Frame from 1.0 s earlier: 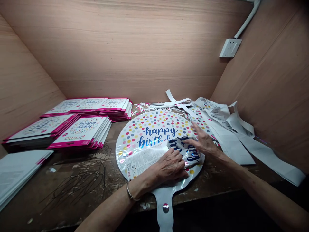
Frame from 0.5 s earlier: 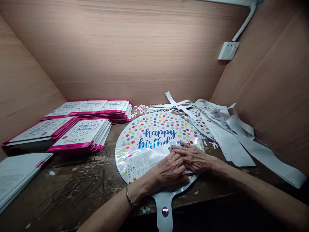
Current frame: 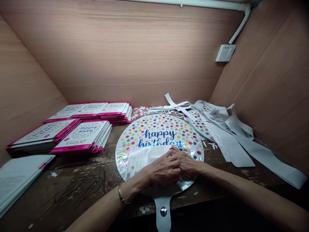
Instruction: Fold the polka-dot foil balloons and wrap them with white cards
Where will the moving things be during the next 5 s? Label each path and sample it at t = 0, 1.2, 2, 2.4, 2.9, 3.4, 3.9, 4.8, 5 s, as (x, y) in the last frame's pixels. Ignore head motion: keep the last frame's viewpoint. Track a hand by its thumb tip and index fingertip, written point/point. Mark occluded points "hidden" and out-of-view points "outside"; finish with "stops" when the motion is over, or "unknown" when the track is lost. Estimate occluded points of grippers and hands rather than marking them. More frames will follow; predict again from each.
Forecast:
white card sleeve with pink trim: (150, 161) (151, 160) (152, 163) (155, 166) (152, 162) (149, 161) stops
left hand: (181, 179)/(179, 170) (140, 157)/(142, 147) (142, 159)/(144, 149) (150, 162)/(152, 152) (166, 177)/(160, 158) (162, 175)/(159, 158) (164, 176)/(160, 158) (163, 174)/(160, 158) (166, 177)/(160, 158)

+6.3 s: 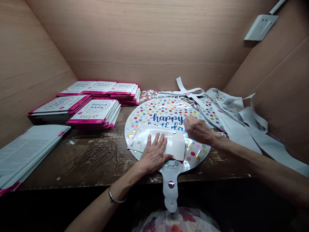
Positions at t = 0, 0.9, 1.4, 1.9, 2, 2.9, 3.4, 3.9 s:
white card sleeve with pink trim: (158, 142) (183, 144) (185, 142) (180, 137) (180, 136) (186, 161) (200, 143) (173, 189)
left hand: (172, 156)/(167, 140) (190, 185)/(189, 166) (184, 164)/(185, 163) (185, 171)/(187, 154) (186, 177)/(185, 153) (177, 201)/(188, 188) (197, 135)/(196, 138) (185, 149)/(184, 150)
right hand: (191, 126)/(189, 130) (202, 178)/(197, 164) (202, 162)/(200, 165) (191, 149)/(193, 151) (190, 150)/(193, 151) (192, 197)/(184, 185) (227, 140)/(210, 134) (191, 151)/(182, 153)

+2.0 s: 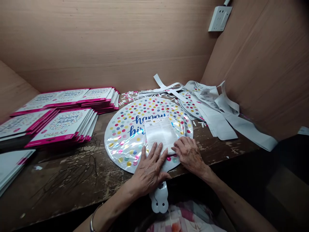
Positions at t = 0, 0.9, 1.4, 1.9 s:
white card sleeve with pink trim: (161, 137) (167, 161) (165, 145) (145, 200)
left hand: (170, 176)/(168, 152) (162, 205)/(172, 188) (159, 138)/(161, 140) (152, 154)/(153, 154)
right hand: (173, 148)/(175, 148) (175, 196)/(167, 186) (190, 136)/(176, 133) (162, 153)/(154, 157)

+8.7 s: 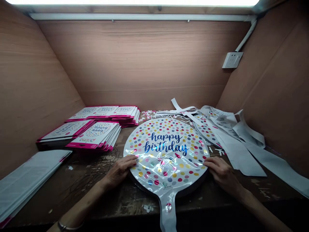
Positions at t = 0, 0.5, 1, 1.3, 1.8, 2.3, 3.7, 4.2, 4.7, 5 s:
polka-dot happy birthday foil balloon: (167, 151) (165, 140) (166, 140) (166, 138) (166, 139) (173, 81) (180, 154) (182, 156) (182, 148) (168, 142)
left hand: (130, 166)/(138, 165) (140, 133)/(137, 137) (140, 135)/(137, 137) (140, 136)/(137, 132) (137, 145)/(139, 145) (120, 71)/(118, 73) (176, 176)/(174, 178) (172, 169)/(169, 176) unknown
right hand: (209, 166)/(202, 165) (196, 135)/(196, 139) (193, 134)/(196, 137) (194, 135)/(196, 137) (199, 149)/(191, 146) (223, 71)/(221, 73) (150, 145)/(150, 146) (152, 146)/(151, 143) (160, 122)/(159, 123) (177, 158)/(173, 163)

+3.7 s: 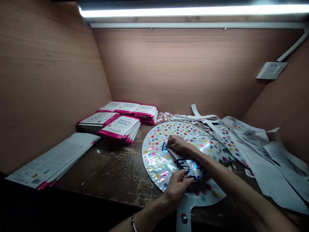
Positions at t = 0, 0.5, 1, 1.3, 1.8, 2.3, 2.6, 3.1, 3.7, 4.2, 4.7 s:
polka-dot happy birthday foil balloon: (193, 161) (193, 161) (196, 154) (187, 145) (186, 165) (185, 172) (181, 169) (180, 170) (178, 167) (173, 152) (172, 162)
left hand: (197, 180)/(194, 183) (193, 173)/(188, 178) unknown
right hand: (169, 145)/(168, 146) (169, 146)/(168, 143) (184, 124)/(183, 125) (208, 162)/(202, 166) (185, 208)/(184, 202) (185, 146)/(182, 139) unknown

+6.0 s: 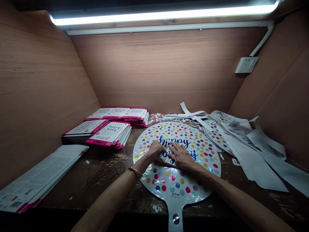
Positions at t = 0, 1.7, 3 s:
polka-dot happy birthday foil balloon: (169, 152) hidden (218, 165)
white card sleeve with pink trim: (42, 175) (189, 171) (175, 167)
left hand: (165, 152)/(162, 148) (182, 190)/(181, 179) (219, 189)/(208, 178)

